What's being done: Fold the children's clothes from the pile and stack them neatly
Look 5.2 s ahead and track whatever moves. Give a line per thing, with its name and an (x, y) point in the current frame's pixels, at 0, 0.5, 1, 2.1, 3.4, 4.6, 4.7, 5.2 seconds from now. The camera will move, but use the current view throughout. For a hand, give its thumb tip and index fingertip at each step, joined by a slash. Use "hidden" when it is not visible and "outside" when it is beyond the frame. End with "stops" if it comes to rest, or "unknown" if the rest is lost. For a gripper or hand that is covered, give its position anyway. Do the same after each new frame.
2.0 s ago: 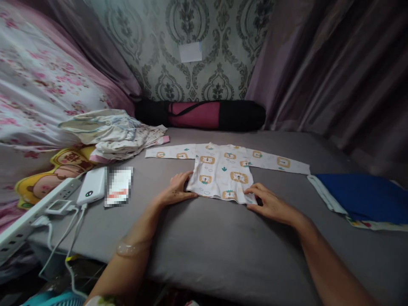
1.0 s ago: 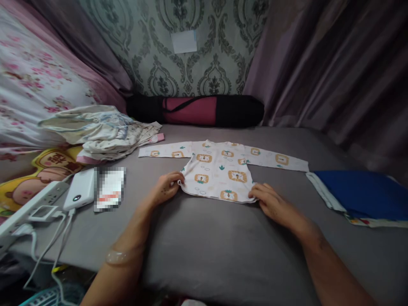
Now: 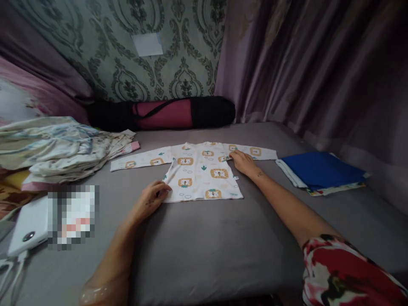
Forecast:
left hand: (168, 191)/(172, 192) (167, 191)/(172, 192) (165, 190)/(171, 189) (162, 191)/(169, 186) (162, 191)/(168, 187) (163, 188)/(174, 181) stops
right hand: (235, 158)/(229, 157) (227, 159)/(223, 157) (203, 162)/(204, 156) (169, 166)/(166, 161) (171, 178)/(174, 166) (204, 152)/(208, 143) (204, 158)/(205, 148) (214, 200)/(206, 187)

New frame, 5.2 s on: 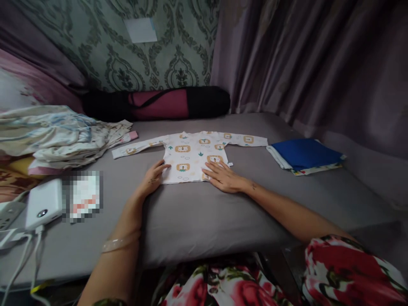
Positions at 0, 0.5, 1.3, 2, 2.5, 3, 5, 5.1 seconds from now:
left hand: (163, 171)/(170, 167) (178, 164)/(183, 160) (187, 173)/(186, 165) (188, 175)/(187, 165) (192, 159)/(191, 162) (216, 140)/(219, 139) (190, 134)/(191, 134) (187, 133)/(191, 134)
right hand: (210, 180)/(202, 171) (208, 167)/(205, 169) unknown

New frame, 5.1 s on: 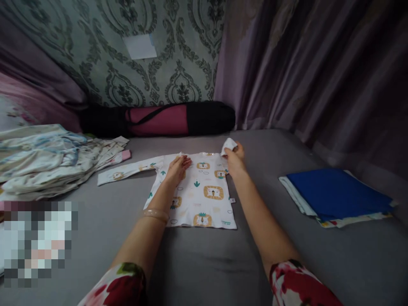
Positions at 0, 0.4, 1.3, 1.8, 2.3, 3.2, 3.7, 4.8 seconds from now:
left hand: (183, 155)/(187, 157) (174, 152)/(182, 153) unknown
right hand: (225, 148)/(233, 138) (211, 149)/(211, 142) (216, 162)/(215, 154) (211, 164)/(216, 156) (209, 162)/(213, 154) (194, 161)/(199, 154) (184, 164)/(186, 154) (175, 160)/(178, 153)

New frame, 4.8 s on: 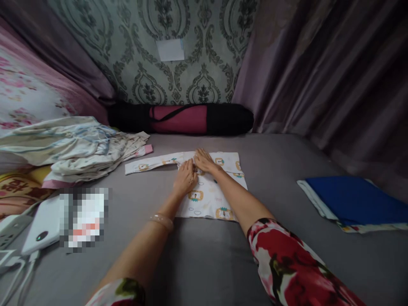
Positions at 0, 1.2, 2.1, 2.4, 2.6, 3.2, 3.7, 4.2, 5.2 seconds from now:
left hand: (194, 172)/(193, 160) (199, 172)/(197, 164) (141, 168)/(130, 166) (137, 156)/(133, 154) (136, 144)/(132, 142) (145, 130)/(141, 124) (197, 130)/(193, 121) (183, 168)/(180, 153) (181, 160)/(183, 157)
right hand: (196, 158)/(197, 151) (222, 161)/(227, 154) (188, 159)/(185, 157) (186, 157)/(184, 157) (181, 160)/(183, 156) (171, 164)/(181, 151) (222, 152)/(211, 155) (217, 157)/(219, 153) (229, 158)/(225, 150)

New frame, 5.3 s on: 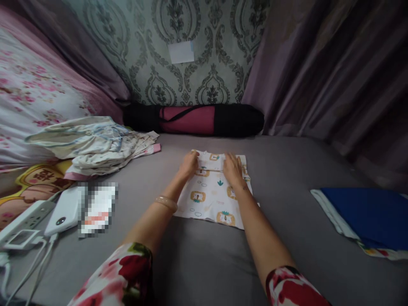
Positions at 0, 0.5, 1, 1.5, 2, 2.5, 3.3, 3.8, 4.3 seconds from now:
left hand: (195, 159)/(200, 156) (201, 161)/(199, 154) (202, 161)/(200, 154) (212, 164)/(211, 156) (205, 161)/(198, 154) (201, 158)/(196, 153) (196, 170)/(191, 162) stops
right hand: (227, 162)/(224, 154) (214, 166)/(217, 158) (222, 164)/(225, 156) (215, 166)/(214, 158) (222, 164)/(225, 156) (233, 162)/(238, 157) (230, 161)/(237, 157) (216, 163)/(222, 156) (200, 162)/(203, 154)

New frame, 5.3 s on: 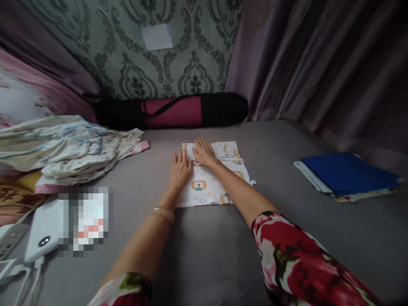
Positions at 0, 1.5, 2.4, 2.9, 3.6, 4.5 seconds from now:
white lion-print child's shirt: (211, 173) (211, 173) (215, 179) (215, 179) (219, 193) (216, 167)
left hand: (191, 161)/(186, 150) (189, 166)/(183, 158) (183, 200)/(184, 191) (178, 201)/(186, 193) (176, 223)/(185, 219) (180, 157)/(183, 156)
right hand: (194, 148)/(195, 140) (239, 157)/(240, 150) (256, 204)/(245, 191) (257, 200)/(245, 197) (276, 219)/(259, 216) (245, 152)/(243, 151)

